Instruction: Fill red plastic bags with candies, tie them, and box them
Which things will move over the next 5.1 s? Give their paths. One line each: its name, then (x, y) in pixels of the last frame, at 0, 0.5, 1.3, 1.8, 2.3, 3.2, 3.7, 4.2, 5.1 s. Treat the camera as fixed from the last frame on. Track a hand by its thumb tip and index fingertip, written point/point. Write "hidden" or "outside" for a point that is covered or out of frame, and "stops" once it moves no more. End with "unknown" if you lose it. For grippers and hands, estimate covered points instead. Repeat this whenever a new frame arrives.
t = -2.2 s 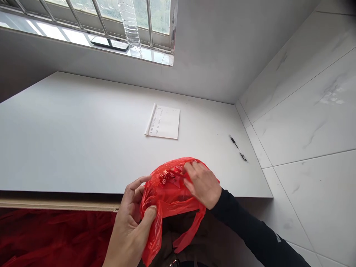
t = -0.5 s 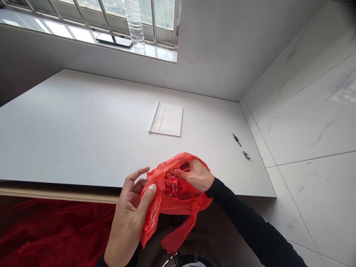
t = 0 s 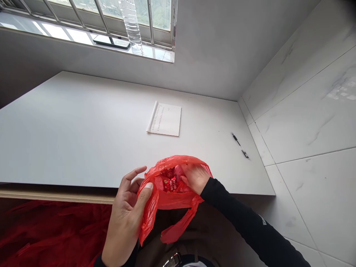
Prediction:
red plastic bag with candies: (174, 187) (175, 184) (177, 188) (179, 183) (181, 184) (182, 181) (182, 180) (184, 177) (181, 179)
left hand: (155, 180)/(148, 167) (157, 182)/(152, 170) (157, 181)/(152, 169) (162, 184)/(147, 164) (162, 188)/(156, 170) (160, 183)/(158, 169) (160, 182)/(157, 168) (161, 180)/(157, 167) (162, 177)/(158, 165)
right hand: (185, 175)/(178, 168) (184, 169)/(181, 165) (189, 181)/(182, 181) (190, 173)/(180, 167) (192, 173)/(184, 167) (198, 170)/(189, 165) (190, 168)/(188, 167) (195, 171)/(187, 167) (172, 166)/(168, 160)

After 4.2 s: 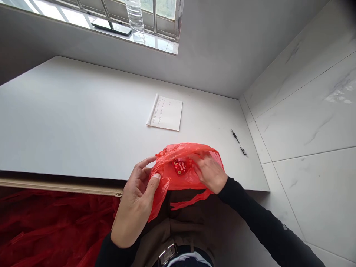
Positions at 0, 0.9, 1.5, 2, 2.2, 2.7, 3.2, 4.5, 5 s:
red plastic bag with candies: (184, 171) (181, 173) (182, 173) (184, 171) (183, 174) (188, 187) (189, 191) (175, 199) (178, 199)
left hand: (162, 171)/(158, 159) (163, 169)/(158, 158) (163, 167)/(158, 157) (162, 168)/(158, 157) (162, 174)/(158, 160) (151, 207)/(159, 189) (136, 205)/(145, 199) (161, 220)/(156, 208) (132, 196)/(125, 186)
right hand: (194, 166)/(186, 161) (172, 159)/(168, 154) (186, 158)/(181, 153) (191, 163)/(186, 155) (192, 170)/(189, 164) (210, 208)/(200, 201) (226, 174)/(220, 163) (224, 185)/(208, 184) unknown

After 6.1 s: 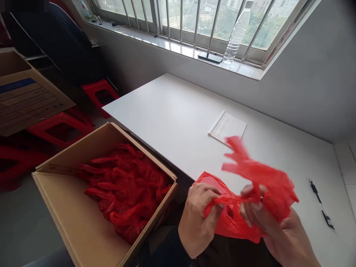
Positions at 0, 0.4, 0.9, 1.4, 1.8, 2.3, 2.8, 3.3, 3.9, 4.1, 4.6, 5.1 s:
red plastic bag with candies: (236, 209) (223, 196) (230, 188) (213, 190) (246, 156) (226, 151) (232, 163) (233, 169) (240, 178) (245, 177) (245, 186) (241, 172)
left hand: (224, 204)/(227, 205) (215, 185)/(224, 191) (225, 188)/(224, 167) (192, 170)/(197, 168) (229, 144)/(229, 141) (207, 161)/(200, 156) (227, 158)/(216, 153) (224, 152)/(216, 150) (226, 147)/(226, 161) (251, 171)/(240, 161) (241, 162)/(249, 172) (251, 180)/(253, 175)
right hand: (252, 201)/(248, 203) (273, 195)/(260, 210) (261, 180)/(249, 180) (267, 169)/(253, 168) outside/(342, 151) (264, 169)/(255, 161) (261, 169)/(254, 172) (271, 172)/(261, 182) (265, 169)/(255, 180) (260, 169)/(255, 180) (249, 175)/(243, 174) (261, 181)/(254, 186)

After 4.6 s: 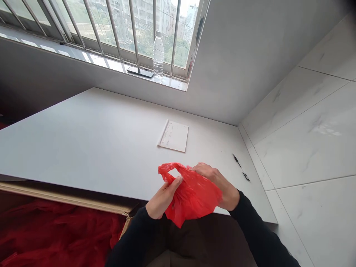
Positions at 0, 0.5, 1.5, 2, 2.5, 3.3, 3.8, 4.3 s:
red plastic bag with candies: (190, 195) (182, 185) (177, 206) (176, 218) (176, 219) (175, 214) (178, 218) (176, 210)
left hand: (183, 173)/(191, 179) (191, 189)/(193, 182) (173, 193)/(173, 191) (169, 198)/(172, 195) (173, 199)/(174, 203) (174, 197)/(173, 197) (170, 199)/(175, 200) (173, 205)/(175, 200)
right hand: (191, 183)/(186, 184) (196, 187)/(194, 194) (183, 196)/(181, 196) (183, 199)/(181, 198) (182, 194)/(180, 201) (180, 194)/(176, 196) (178, 197)/(173, 199) (183, 191)/(181, 195)

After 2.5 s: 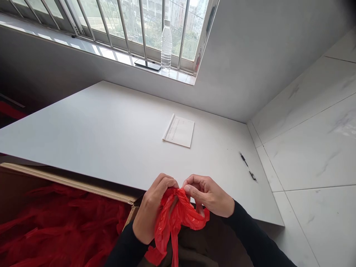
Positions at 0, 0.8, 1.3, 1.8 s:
red plastic bag with candies: (178, 211) (177, 207) (180, 210) (179, 203)
right hand: (185, 188)/(183, 195) (184, 187)/(179, 189) (181, 190)/(176, 192) (186, 185)/(184, 189)

